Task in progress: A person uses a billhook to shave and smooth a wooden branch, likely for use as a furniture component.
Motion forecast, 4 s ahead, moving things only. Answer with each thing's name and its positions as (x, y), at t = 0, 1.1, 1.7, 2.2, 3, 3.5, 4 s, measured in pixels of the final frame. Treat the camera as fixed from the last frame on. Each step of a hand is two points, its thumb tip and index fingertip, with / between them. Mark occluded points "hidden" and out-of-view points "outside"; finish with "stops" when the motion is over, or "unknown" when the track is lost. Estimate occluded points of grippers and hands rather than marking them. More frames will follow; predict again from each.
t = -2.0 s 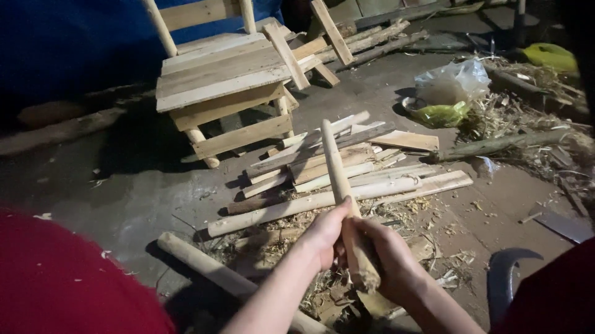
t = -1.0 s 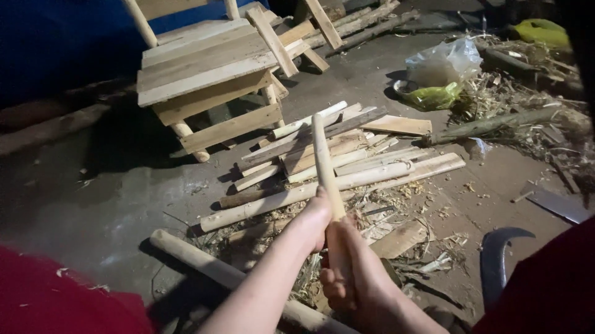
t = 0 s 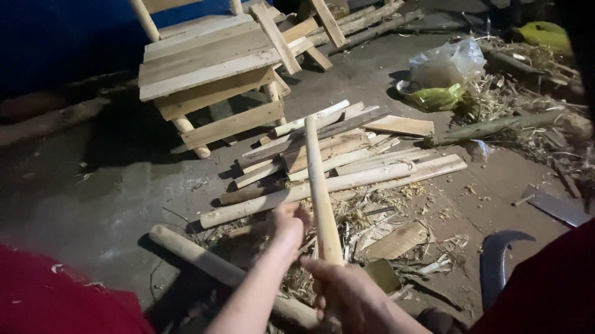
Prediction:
thin peeled wooden stick: (322, 204) (207, 245) (181, 272) (173, 260) stops
thick peeled wooden branch: (231, 276) (231, 276) (231, 276) (242, 279) (287, 210) (356, 224) (342, 214)
left hand: (297, 214)/(304, 210) (285, 273)/(295, 261) (197, 253)/(174, 247) (271, 264)/(253, 286) (255, 231)/(255, 229) (299, 224)/(317, 231) (192, 214)/(213, 207)
right hand: (303, 267)/(314, 286) (319, 261)/(326, 260) (333, 279)/(339, 251) (338, 283)/(332, 297) (302, 252)/(309, 271) (397, 191)/(391, 197) (409, 186)/(403, 191)

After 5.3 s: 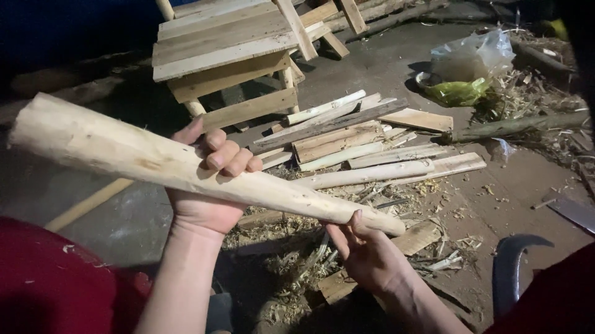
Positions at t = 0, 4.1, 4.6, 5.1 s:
thick peeled wooden branch: (246, 186) (316, 133) (334, 57) (305, 59)
curved steel billhook: (506, 271) hidden outside (375, 137)
left hand: (191, 125)/(201, 148) (291, 87)/(228, 87) outside (318, 22)/(277, 9)

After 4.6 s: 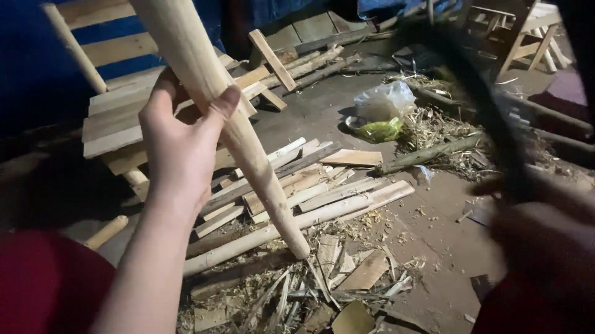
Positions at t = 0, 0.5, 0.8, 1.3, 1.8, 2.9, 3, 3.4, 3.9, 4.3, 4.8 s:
thick peeled wooden branch: (237, 135) (218, 138) (210, 135) (212, 152) (218, 148) (222, 150) (229, 146) (228, 153) (233, 152) stops
curved steel billhook: (488, 116) (299, 180) (297, 174) (309, 225) (301, 192) (305, 208) (314, 223) (321, 238) (324, 231) (321, 217) (320, 225)
left hand: (236, 90)/(210, 73) (223, 108)/(189, 98) (221, 117)/(191, 111) (207, 125)/(181, 125) (219, 121)/(190, 123) (224, 123)/(196, 125) (226, 125)/(200, 126) (225, 130)/(203, 131) (233, 135)/(217, 127) (233, 143)/(212, 127) (246, 132)/(213, 129)
right hand: (467, 213)/(446, 187) (328, 244)/(338, 244) (326, 241)/(333, 238) (335, 264)/(338, 262) (333, 252)/(333, 230) (342, 272)/(340, 252) (347, 274)/(340, 271) (350, 282)/(355, 266) (352, 278)/(350, 264) (350, 270)/(355, 259) (354, 276)/(358, 265)

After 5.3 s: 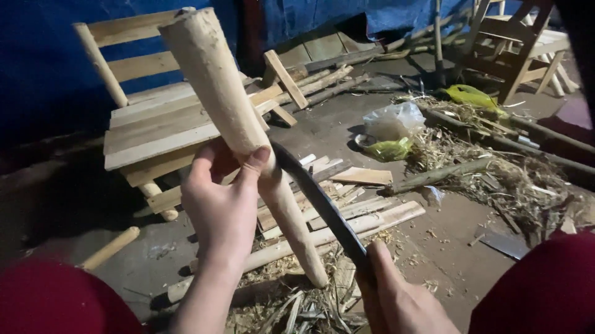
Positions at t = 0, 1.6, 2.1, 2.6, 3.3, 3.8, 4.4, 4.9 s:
thick peeled wooden branch: (263, 169) (267, 170) (243, 169) (303, 194) (255, 196) (237, 177) (250, 198) (238, 179)
curved steel billhook: (327, 209) (336, 256) (363, 240) (425, 243) (411, 257) (399, 257) (377, 244) (340, 235)
left hand: (270, 153)/(246, 147) (288, 190)/(264, 188) (274, 181)/(248, 179) (341, 246)/(323, 220) (285, 197)/(280, 192) (266, 166)/(255, 159) (282, 184)/(273, 187) (271, 176)/(228, 158)
right hand: (365, 282)/(370, 265) (365, 296)/(367, 283) (402, 299)/(406, 286) (456, 307)/(465, 295) (437, 320)/(437, 314) (428, 319)/(426, 312) (412, 312)/(409, 286) (375, 304)/(360, 239)

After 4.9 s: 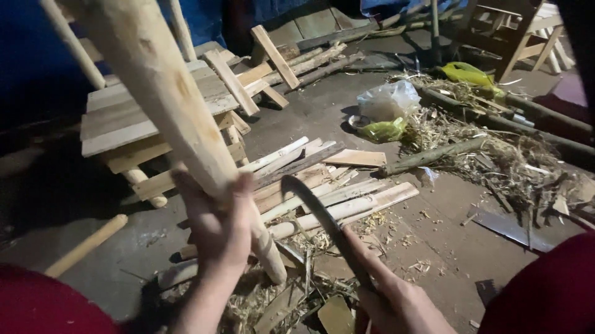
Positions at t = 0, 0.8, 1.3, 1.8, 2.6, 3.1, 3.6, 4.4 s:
thick peeled wooden branch: (216, 173) (150, 174) (161, 164) (143, 168) (123, 234) (126, 235) (106, 262) (122, 246)
curved steel billhook: (331, 227) (267, 246) (269, 241) (264, 238) (287, 271) (287, 276) (259, 267) (293, 275)
left hand: (251, 169)/(206, 149) (127, 155)/(107, 134) (135, 126)/(115, 113) (110, 139)/(78, 124) (68, 224)/(32, 206) (89, 235)/(19, 225) (39, 270)/outside (80, 254)/(54, 208)
right hand: (366, 299)/(352, 232) (307, 292)/(287, 256) (302, 294)/(282, 249) (302, 300)/(278, 242) (317, 306)/(304, 284) (309, 311)/(294, 285) (296, 310)/(279, 281) (333, 317)/(318, 297)

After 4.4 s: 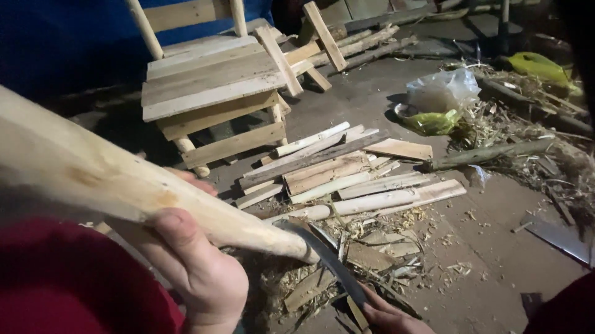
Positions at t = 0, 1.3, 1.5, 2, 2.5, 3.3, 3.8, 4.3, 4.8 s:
thick peeled wooden branch: (195, 212) (189, 219) (190, 218) (186, 218) (189, 213) (199, 201) (212, 197) (221, 186) (280, 135)
curved steel billhook: (330, 262) (334, 264) (321, 258) (327, 261) (335, 264) (319, 256) (339, 261) (326, 249) (347, 252)
left hand: (162, 214)/(137, 169) (144, 227)/(116, 178) (140, 227)/(103, 179) (136, 224)/(113, 173) (140, 217)/(122, 164) (152, 218)/(166, 157) (178, 219)/(169, 160) (200, 207)/(146, 168) (274, 122)/(245, 96)
right hand: (370, 308)/(354, 286) (372, 307)/(359, 289) (359, 304)/(342, 282) (368, 310)/(352, 285) (373, 305)/(361, 287) (361, 311)/(343, 282) (373, 308)/(359, 286) (364, 302)/(340, 273) (363, 297)/(363, 298)

